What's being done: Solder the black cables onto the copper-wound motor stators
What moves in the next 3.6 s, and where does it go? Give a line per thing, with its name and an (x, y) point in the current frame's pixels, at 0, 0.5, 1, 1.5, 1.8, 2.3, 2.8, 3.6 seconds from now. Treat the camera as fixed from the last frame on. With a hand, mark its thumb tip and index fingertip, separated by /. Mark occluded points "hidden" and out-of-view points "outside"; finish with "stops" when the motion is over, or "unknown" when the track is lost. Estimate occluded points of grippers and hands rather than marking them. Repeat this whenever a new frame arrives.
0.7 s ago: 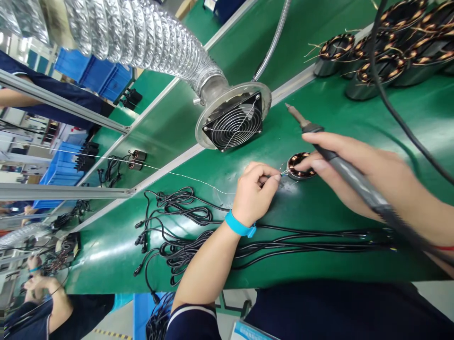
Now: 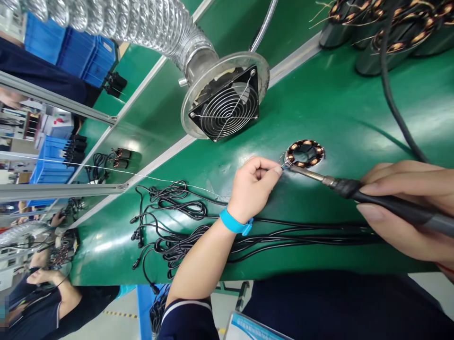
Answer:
soldering iron: (376, 197) (374, 196) (362, 176) (340, 169) (328, 175) (328, 168) (325, 160) (380, 203)
left hand: (285, 166)/(277, 172) (292, 162)/(276, 171) (297, 161)/(276, 171) (283, 166)/(277, 170) (282, 167)/(280, 172) (279, 171)/(288, 174) (275, 173)/(277, 175) (285, 175)/(278, 177)
right hand: (345, 200)/(355, 197) (344, 200)/(354, 196) (330, 186)/(318, 151) (303, 168)/(287, 143) (295, 167)/(281, 145) (293, 163)/(282, 139) (298, 154)/(283, 135) (359, 208)/(350, 206)

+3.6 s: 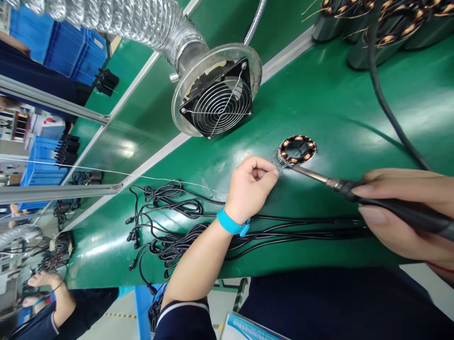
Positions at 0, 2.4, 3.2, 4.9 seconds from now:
soldering iron: (372, 196) (364, 158) (328, 156) (325, 159)
copper-wound motor stator: (297, 150) (297, 150) (295, 151) (230, 147)
left hand: (280, 171)/(273, 173) (279, 170)/(274, 173) (281, 169)/(267, 162) (183, 136)/(195, 144)
right hand: (352, 202)/(343, 200) (324, 159)/(305, 135) (296, 158)/(283, 134) (296, 159)/(281, 146)

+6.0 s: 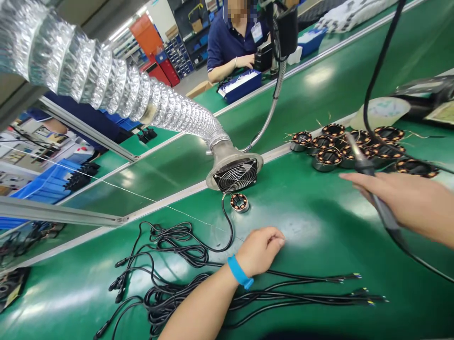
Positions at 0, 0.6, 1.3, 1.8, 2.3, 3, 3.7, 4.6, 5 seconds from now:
soldering iron: (375, 191) (307, 240) (297, 234) (301, 228) (301, 228) (314, 216) (345, 218) (327, 230) (342, 233)
copper-wound motor stator: (416, 169) (284, 222) (283, 229) (286, 223) (286, 224) (294, 213) stops
black cable: (284, 275) (284, 275) (284, 275) (284, 275) (284, 275) (266, 275) (244, 256) (225, 274) (212, 272)
left hand: (283, 242)/(281, 247) (262, 223)/(265, 215) (279, 227)/(274, 240) (273, 232)/(266, 234) (286, 225)/(272, 230) (298, 280)/(291, 270) (295, 244)/(275, 244) (309, 240)/(294, 248) (277, 221)/(274, 223)
right hand: (359, 191)/(337, 181) (296, 232)/(279, 226) (284, 235)/(273, 228) (286, 229)/(277, 219) (285, 230)/(276, 218) (299, 220)/(285, 201) (311, 218)/(306, 201) (300, 232)/(291, 215) (321, 229)/(314, 218)

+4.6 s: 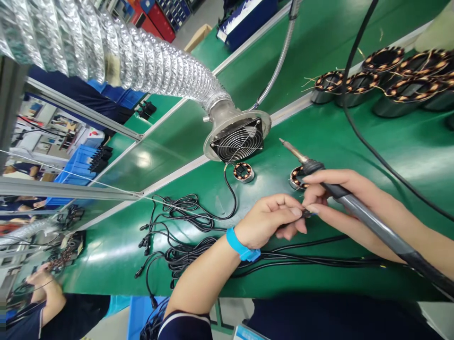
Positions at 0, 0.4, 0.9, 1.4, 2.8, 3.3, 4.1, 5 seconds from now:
soldering iron: (342, 195) (363, 198) (358, 208) (357, 204) (329, 187) (323, 190) (336, 188) (368, 225)
black cable: (220, 241) (212, 238) (213, 234) (213, 233) (212, 236) (211, 235) (213, 238) (218, 234)
left hand: (316, 208)/(299, 215) (283, 189)/(279, 191) (281, 186)/(278, 189) (282, 184)/(278, 189) (283, 185)/(282, 189) (286, 188)/(290, 195) (289, 193)/(286, 198) (289, 194)/(285, 199)
right hand: (306, 199)/(299, 181) (335, 195)/(327, 183) (343, 209)/(335, 206) (347, 210)/(337, 205) (302, 182)/(291, 164) (295, 184)/(284, 166) (305, 183)/(295, 165) (347, 225)/(352, 224)

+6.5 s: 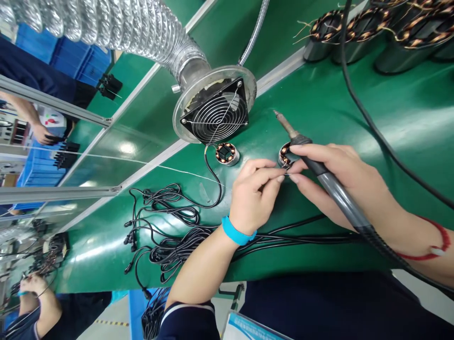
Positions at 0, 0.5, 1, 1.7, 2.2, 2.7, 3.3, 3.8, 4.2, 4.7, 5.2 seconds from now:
soldering iron: (326, 178) (324, 176) (317, 167) (360, 202) (357, 201) (361, 204) (339, 197) (322, 178) (310, 165) (305, 174) (316, 169)
copper-wound motor stator: (291, 156) (291, 154) (290, 154) (293, 153) (293, 153) (293, 153) (293, 153) (293, 153) (290, 162) (289, 173) (295, 171)
black cable: (197, 231) (197, 233) (195, 233) (197, 233) (197, 232) (197, 233) (197, 232) (195, 233) (188, 236) (194, 234) (193, 234)
left hand: (280, 174)/(286, 176) (270, 172)/(276, 178) (268, 171)/(269, 174) (264, 170)/(271, 178) (264, 169)/(271, 177) (265, 168)/(270, 176) (265, 169)/(270, 175) (266, 169)/(264, 166) (268, 164)/(257, 172) (292, 163)/(271, 177) (295, 173)/(276, 175)
right hand: (293, 169)/(280, 151) (301, 166)/(280, 153) (295, 159)/(283, 143) (343, 207)/(346, 203) (335, 206)/(338, 200) (355, 213)/(353, 214) (310, 191)/(311, 189) unknown

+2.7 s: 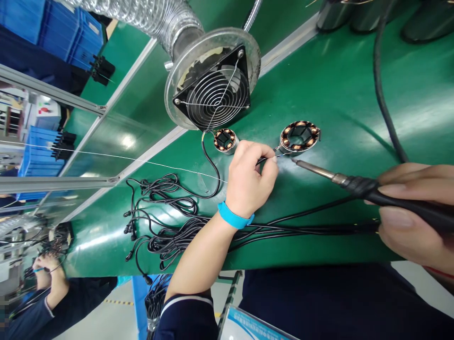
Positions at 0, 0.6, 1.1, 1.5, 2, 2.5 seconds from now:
soldering iron: (376, 193) (349, 186) (330, 164) (318, 150) (312, 160) (325, 154)
copper-wound motor stator: (299, 137) (299, 137) (299, 137) (295, 148) (294, 159) (300, 157)
black cable: (193, 223) (193, 222) (191, 224) (184, 226) (189, 224) (188, 224)
left hand: (266, 156)/(272, 164) (267, 156)/(272, 163) (268, 156)/(266, 153) (270, 150)/(258, 159) (297, 148)/(273, 164) (300, 159)/(279, 163)
right hand: (368, 203)/(365, 204) (317, 179)/(317, 177) unknown

